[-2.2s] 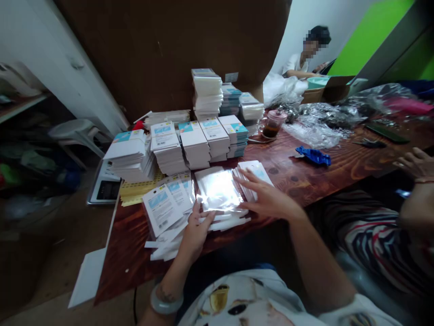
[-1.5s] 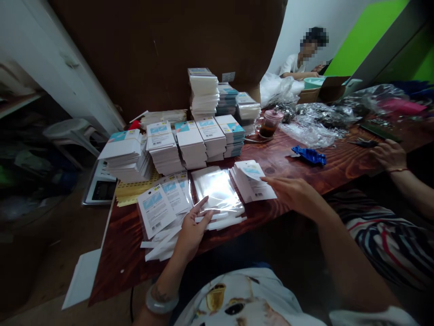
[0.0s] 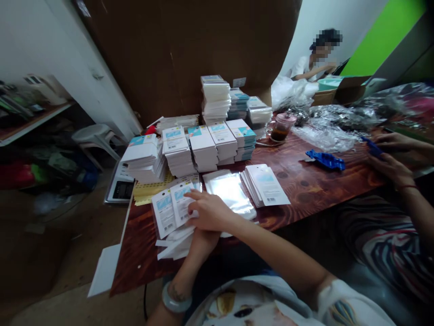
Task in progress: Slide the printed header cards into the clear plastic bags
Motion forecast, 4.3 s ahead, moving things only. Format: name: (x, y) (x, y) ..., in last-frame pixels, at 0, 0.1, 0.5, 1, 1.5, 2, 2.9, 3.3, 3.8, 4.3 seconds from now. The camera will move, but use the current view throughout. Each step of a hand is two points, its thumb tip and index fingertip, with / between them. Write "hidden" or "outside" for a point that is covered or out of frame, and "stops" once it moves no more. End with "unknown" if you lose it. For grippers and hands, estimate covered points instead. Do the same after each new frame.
white and blue header card: (269, 186) (269, 186) (269, 186) (269, 186) (269, 186) (265, 183) (233, 222) (218, 192) (182, 199) (182, 199)
clear plastic bag: (229, 195) (229, 195) (229, 195) (229, 195) (225, 193) (228, 195) (227, 194) (219, 197) (183, 206) (183, 206)
left hand: (221, 198)/(217, 191) (226, 212)/(220, 201) (230, 220)/(228, 213) (231, 221)/(230, 214) (228, 217)/(223, 210) (224, 211)/(206, 197) (225, 213)/(220, 200) (230, 217)/(223, 201) (221, 208)/(216, 196) (222, 209)/(218, 200)
right hand: (189, 220)/(190, 215) (191, 226)/(187, 208) (184, 226)/(182, 205) (180, 220)/(183, 210) (248, 207)/(236, 188) (280, 201)/(268, 189) (263, 255)/(244, 247) (232, 204)/(219, 195) (214, 198)/(204, 188) (285, 200)/(269, 192)

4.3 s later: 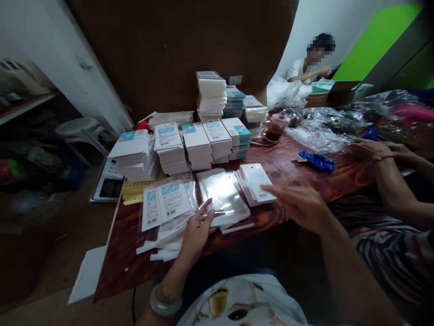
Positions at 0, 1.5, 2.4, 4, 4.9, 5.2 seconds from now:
white and blue header card: (258, 182) (170, 200) (170, 200) (170, 200) hidden hidden
clear plastic bag: (222, 196) (171, 207) (171, 207) (171, 207) hidden hidden
white and blue header card: hidden (260, 183) (258, 179) (217, 211) (177, 198) (177, 198)
clear plastic bag: hidden (220, 187) (223, 195) (221, 195) (178, 205) (178, 204)
clear plastic bag: hidden hidden hidden hidden (221, 186) (223, 195)
right hand: (278, 200)/(263, 192) (200, 206)/(193, 193) (270, 197)/(260, 189) (238, 235)/(216, 223) (192, 205)/(183, 201) (266, 210)/(252, 181)

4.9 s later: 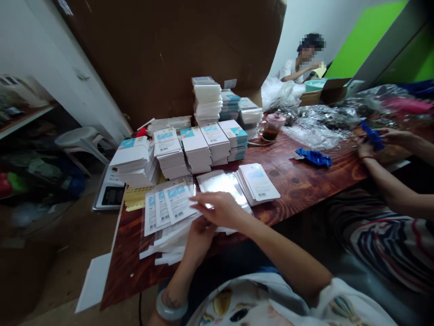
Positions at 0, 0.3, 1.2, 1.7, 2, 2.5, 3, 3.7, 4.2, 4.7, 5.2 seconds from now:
white and blue header card: (260, 182) (259, 182) (223, 225) (225, 188) (205, 184) (169, 206) (175, 205) stops
clear plastic bag: (222, 187) (225, 196) (224, 195) (225, 194) (205, 191) (168, 212) (174, 210) stops
white and blue header card: hidden hidden (262, 182) (262, 182) (262, 182) (262, 182) (262, 182) (262, 182) (259, 180) (261, 180) (242, 222)
left hand: (219, 214)/(216, 204) (223, 215)/(218, 205) (220, 218)/(212, 202) (229, 224)/(224, 207) (203, 209)/(204, 201) (155, 226)/(147, 217) (231, 212)/(215, 205) (210, 195)/(202, 200) (227, 210)/(220, 200) (225, 210)/(224, 207) (221, 216)/(217, 200)
right hand: (195, 207)/(187, 204) (268, 208)/(253, 181) (253, 256)/(232, 245) (225, 212)/(222, 189) (225, 206)/(224, 187) (222, 210)/(218, 198) (267, 205)/(259, 186) (264, 198)/(258, 183) (266, 196)/(258, 187) (283, 203)/(270, 192) (270, 242)/(257, 232)

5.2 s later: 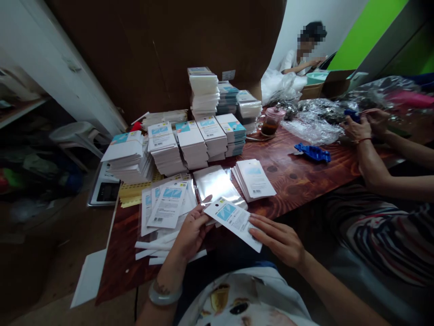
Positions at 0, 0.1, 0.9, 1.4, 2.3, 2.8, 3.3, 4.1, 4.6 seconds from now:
white and blue header card: (235, 220) (231, 214) (215, 211) (165, 200) (173, 200) (173, 200) (173, 200) (173, 200) hidden
clear plastic bag: (218, 191) (216, 190) (216, 217) (167, 206) (175, 206) (175, 206) (175, 206) (175, 206) hidden
white and blue header card: (256, 178) (256, 178) (256, 178) (256, 178) (254, 174) (254, 186) (213, 203) (202, 187) (179, 196)
clear plastic bag: hidden hidden hidden (220, 193) (221, 192) (220, 194) (218, 190) (204, 194) (181, 202)
left hand: (215, 214)/(212, 197) (215, 213)/(209, 193) (214, 256)/(213, 227) (166, 230)/(149, 218) (211, 197)/(206, 200) (214, 208)/(209, 198) stops
right hand: (264, 239)/(250, 229) (261, 238)/(245, 227) (214, 234)/(206, 210) (257, 197)/(254, 177) (256, 186)/(252, 181) (274, 210)/(260, 200) (231, 229)/(214, 219) (213, 199)/(205, 187) (203, 207)/(195, 188)

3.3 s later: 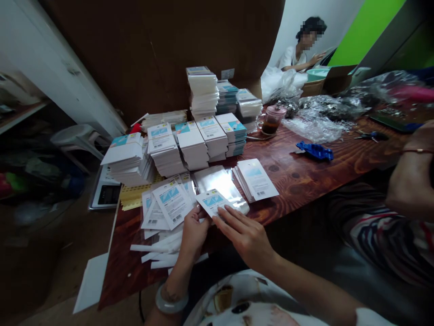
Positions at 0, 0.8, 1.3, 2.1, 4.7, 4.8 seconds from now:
white and blue header card: (216, 206) (204, 189) (181, 198) (181, 198) hidden hidden
clear plastic bag: (220, 191) (206, 195) (183, 204) (183, 204) hidden hidden
white and blue header card: (258, 179) (258, 179) (258, 179) (233, 219) (170, 202) (170, 202)
clear plastic bag: hidden hidden (217, 183) (221, 191) (173, 208) (173, 208)
white and blue header card: hidden hidden hidden (258, 178) (229, 221) (227, 220)
right hand: (235, 231)/(217, 221) (215, 200)/(207, 188) (205, 209)/(197, 189) (265, 247)/(241, 240) (255, 245)/(237, 238) (258, 247)/(238, 239)

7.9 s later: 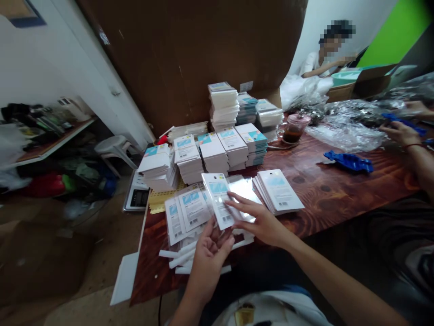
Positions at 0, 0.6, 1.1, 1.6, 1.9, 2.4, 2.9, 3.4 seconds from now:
white and blue header card: (221, 200) (195, 210) (198, 205) stops
clear plastic bag: (222, 206) (196, 216) (198, 211) stops
white and blue header card: (281, 190) (281, 190) (281, 190) (281, 190) (282, 189) (282, 188) (280, 201) (243, 216)
left hand: (233, 238)/(216, 210) (184, 206)/(185, 201) (202, 210)/(190, 198) (243, 214)/(227, 209) (235, 209)/(232, 212) (253, 223)/(235, 207) (244, 223)/(237, 213) (249, 231)/(242, 215)

